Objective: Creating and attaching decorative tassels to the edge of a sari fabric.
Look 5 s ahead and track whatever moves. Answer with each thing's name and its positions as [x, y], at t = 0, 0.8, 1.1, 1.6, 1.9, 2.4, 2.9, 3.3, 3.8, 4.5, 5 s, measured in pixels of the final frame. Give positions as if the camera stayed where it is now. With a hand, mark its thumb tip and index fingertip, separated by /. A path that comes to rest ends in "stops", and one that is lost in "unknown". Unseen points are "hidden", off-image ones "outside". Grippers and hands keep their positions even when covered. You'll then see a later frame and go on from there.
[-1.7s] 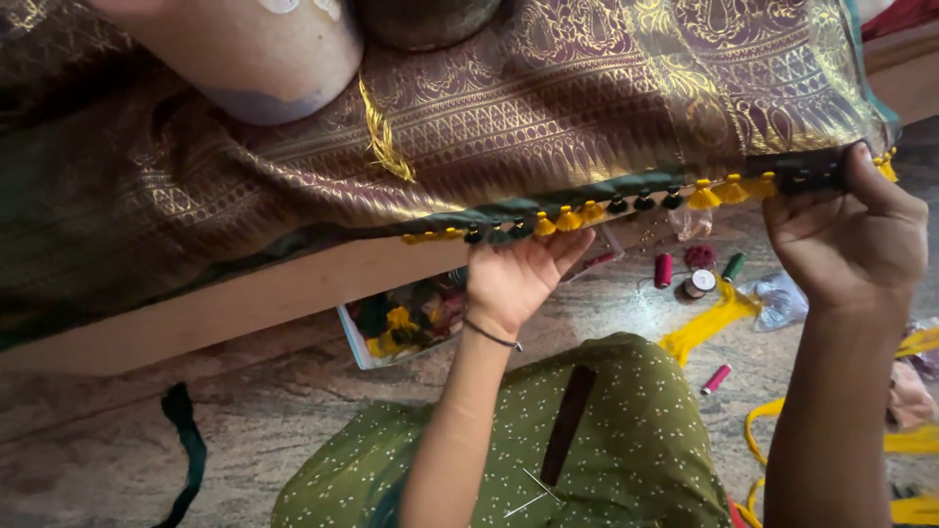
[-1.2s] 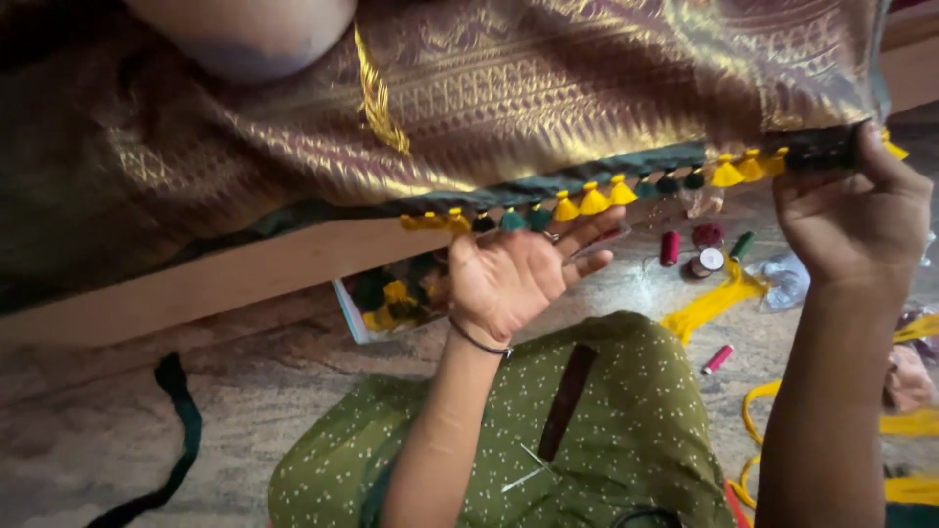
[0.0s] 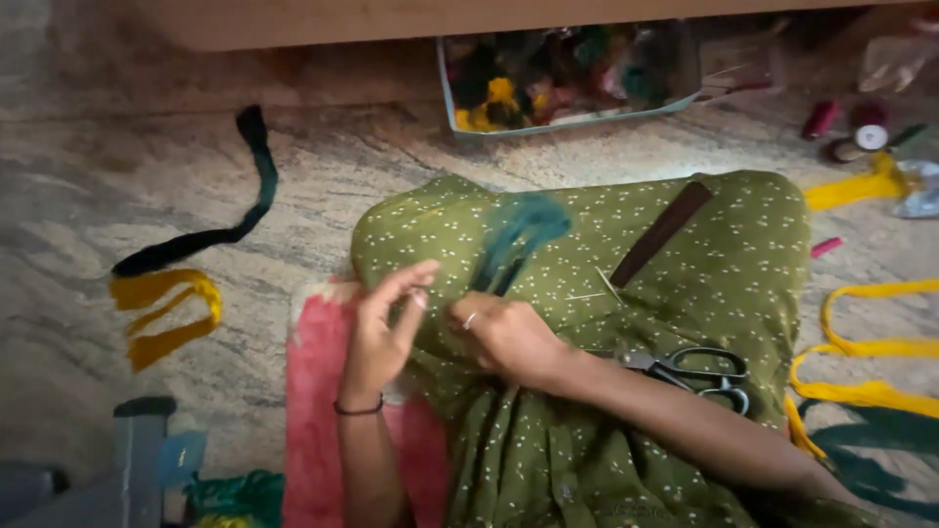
dark green silk thread bundle: [514, 249] [641, 263] [745, 288] [912, 146] outside [859, 198] [823, 287] [783, 292] [760, 297] [695, 278] [619, 202]
dark brown comb: [660, 235] [608, 242] [614, 296] hidden hidden hidden [676, 298] [650, 287] [779, 263] [590, 370] [590, 370]
left hand: [406, 283]/[417, 262] [527, 307]/[541, 301] [600, 279]/[610, 278] [806, 148]/[810, 154] [782, 152]/[788, 159] [834, 174]/[846, 180] [683, 308]/[695, 311] [637, 295]/[648, 294] [611, 297]/[620, 286] [632, 239]/[637, 234] [538, 9]/[547, 13]
right hand: [466, 334]/[464, 320] [621, 247]/[622, 248] [641, 268]/[641, 268] unknown

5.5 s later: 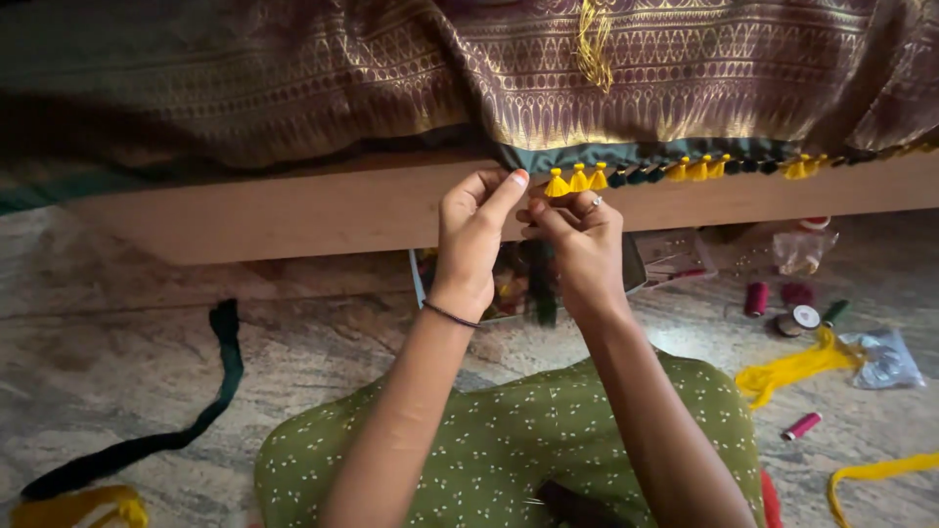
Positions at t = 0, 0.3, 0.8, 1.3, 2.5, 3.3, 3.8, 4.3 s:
maroon and green sari with gold pattern: [521, 81] [525, 84] [525, 87] [525, 89] [505, 78] [499, 89] [491, 91] [501, 87]
dark green silk thread bundle: [541, 279] [540, 263] [542, 264] [525, 272] [554, 257] [562, 215] [553, 117] [567, 170]
long metal needle: [528, 198] [533, 196] [535, 193] [537, 154] hidden hidden hidden hidden
left hand: [518, 176]/[519, 187] [518, 178]/[524, 188] [520, 181]/[529, 184] [524, 182]/[532, 187] [544, 176]/[555, 178] [538, 190]/[567, 186] [526, 200]/[560, 192] [537, 198]/[527, 162]
right hand: [538, 205]/[534, 195] [541, 208]/[537, 195] [541, 206]/[538, 198] [558, 200]/[568, 181] [568, 125]/[572, 121] [616, 41]/[602, 40] unknown

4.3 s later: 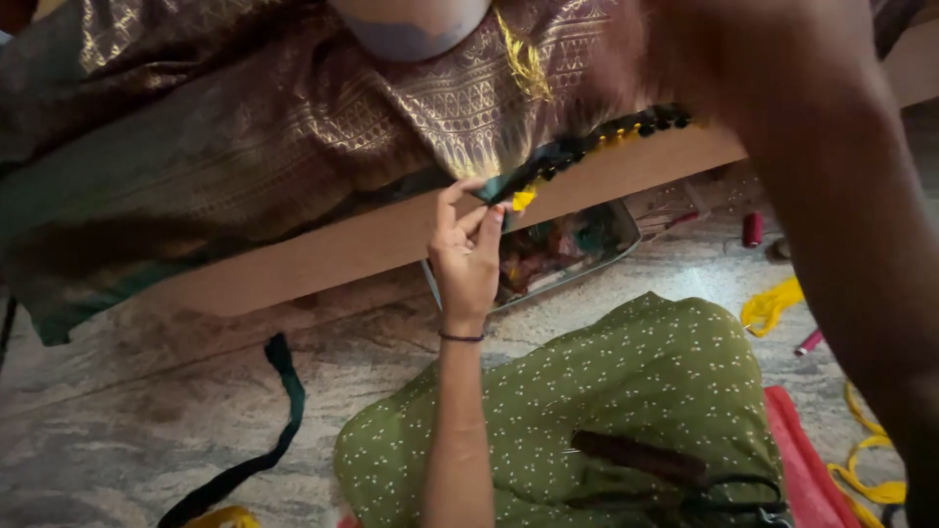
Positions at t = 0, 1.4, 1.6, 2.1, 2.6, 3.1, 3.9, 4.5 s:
maroon and green sari with gold pattern: [448, 114] [437, 126] [433, 122] [451, 141] [449, 133] [452, 140] [446, 129] [450, 132]
dark green silk thread bundle: [516, 179] [500, 235] [494, 242] [519, 261] [511, 243] [515, 244] [495, 244] [493, 255]
dark brown comb: [640, 456] [640, 456] [619, 449] [605, 374] [583, 254] [653, 250] [592, 414] [592, 414]
left hand: [496, 209]/[481, 180] [482, 212]/[490, 213] [481, 207]/[489, 206] [494, 218]/[503, 220] [497, 215]/[508, 219] [508, 220]/[514, 232] [495, 241]/[506, 236] [493, 226]/[504, 234]

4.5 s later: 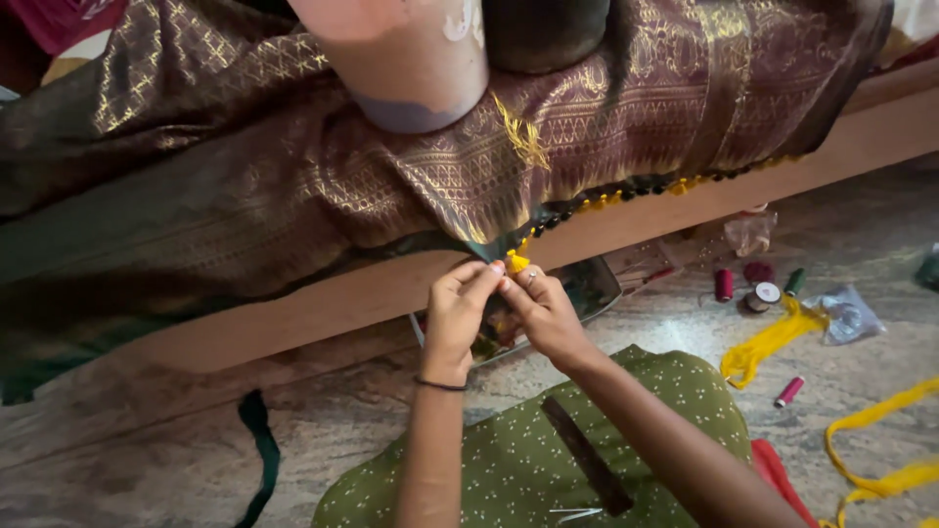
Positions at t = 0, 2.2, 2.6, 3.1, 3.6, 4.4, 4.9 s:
dark green silk thread bundle: [494, 293] [502, 297] [500, 303] [495, 299] [522, 303] [499, 302] [509, 303]
thin gold thread: hidden hidden [796, 435] [596, 318] [516, 271] [504, 271] [497, 272]
left hand: [495, 266]/[505, 273] [495, 263]/[491, 261] [494, 263]/[491, 261] [488, 261]/[483, 258] [513, 272]/[522, 269] [515, 278]/[512, 273] [500, 280]/[510, 279]
right hand: [504, 281]/[496, 290] [803, 498]/[798, 506] [771, 350]/[758, 357] [699, 340]/[699, 326] [531, 263]/[528, 261] [483, 265]/[494, 254] [519, 278]/[511, 265]

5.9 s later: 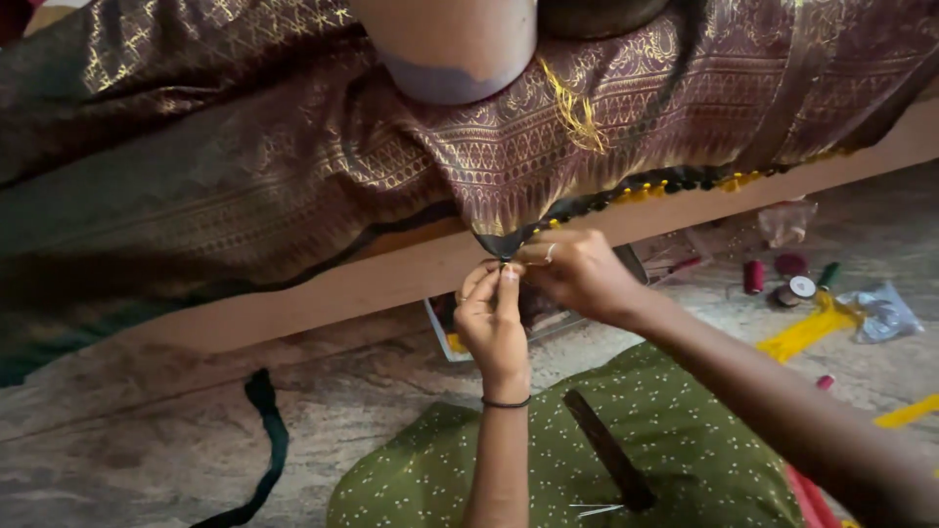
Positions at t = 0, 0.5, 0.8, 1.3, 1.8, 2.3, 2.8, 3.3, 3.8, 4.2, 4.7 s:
dark green silk thread bundle: [525, 301] [511, 298] [533, 287] [536, 295] [540, 303] [540, 286] [540, 285] [548, 290] [540, 288] [545, 285] [548, 289]
thin gold thread: [509, 263] [512, 263] [514, 263] [521, 262] [528, 262] [519, 257] [531, 241] [544, 246] [539, 244] [537, 246] [554, 242]
left hand: [510, 274]/[516, 269] [518, 274]/[511, 269] [518, 273]/[513, 267] [526, 273]/[520, 267] [518, 265]/[519, 278] [527, 262]/[519, 259] [522, 253]/[524, 231] [540, 255]/[537, 251] [526, 242]/[524, 243] [519, 239]/[516, 249] [543, 258]/[538, 249]
right hand: [526, 271]/[520, 260] [488, 255]/[492, 246] [522, 263]/[510, 254] [547, 282]/[529, 261] [540, 251]/[545, 248] [536, 241]/[533, 246] [553, 233]/[543, 236] [554, 245]/[556, 244] [545, 253]/[545, 238] [561, 250]/[559, 249] [568, 235]/[565, 231]

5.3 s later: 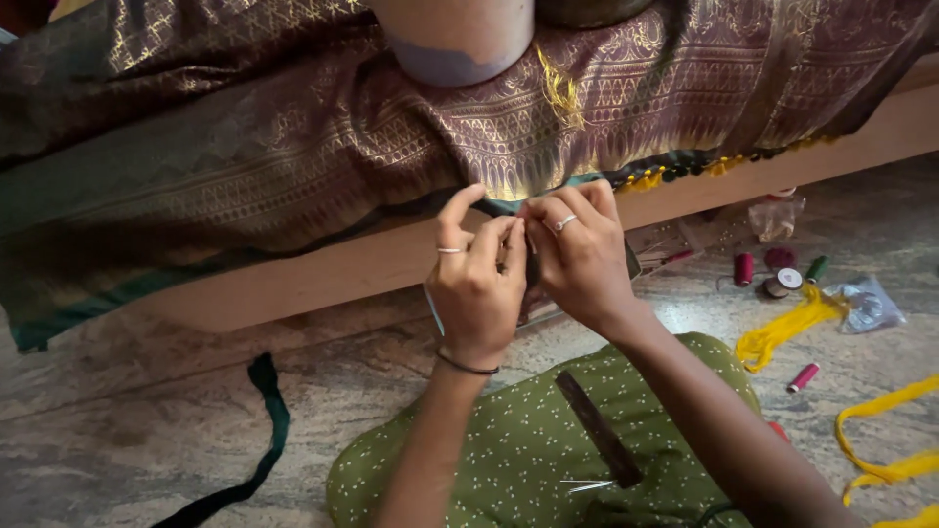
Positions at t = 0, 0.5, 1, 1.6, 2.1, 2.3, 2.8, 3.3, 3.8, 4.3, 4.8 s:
black-handled scissors: [685, 519] [685, 519] [685, 519] [685, 519] [685, 519] [685, 519] outside outside [685, 351] [663, 344] [654, 335]
thin gold thread: [527, 226] [518, 226] [519, 225] [521, 230] [523, 235] [524, 236] [517, 235] [511, 234] [509, 239] [508, 247] [507, 247]
left hand: [516, 223]/[506, 223] [509, 227]/[506, 228] [512, 224]/[506, 227] [520, 212]/[543, 228] [528, 211]/[522, 236] [497, 224]/[525, 239] [553, 240]/[512, 250] [530, 247]/[513, 255] [496, 251]/[500, 251] stops
right hand: [533, 220]/[530, 210] [527, 237]/[529, 233] [526, 231]/[526, 231] [564, 201]/[561, 195] [548, 210]/[548, 206] [544, 247]/[544, 249] outside outside [697, 406]/[712, 407] [679, 390]/[692, 399] [666, 385]/[686, 393]

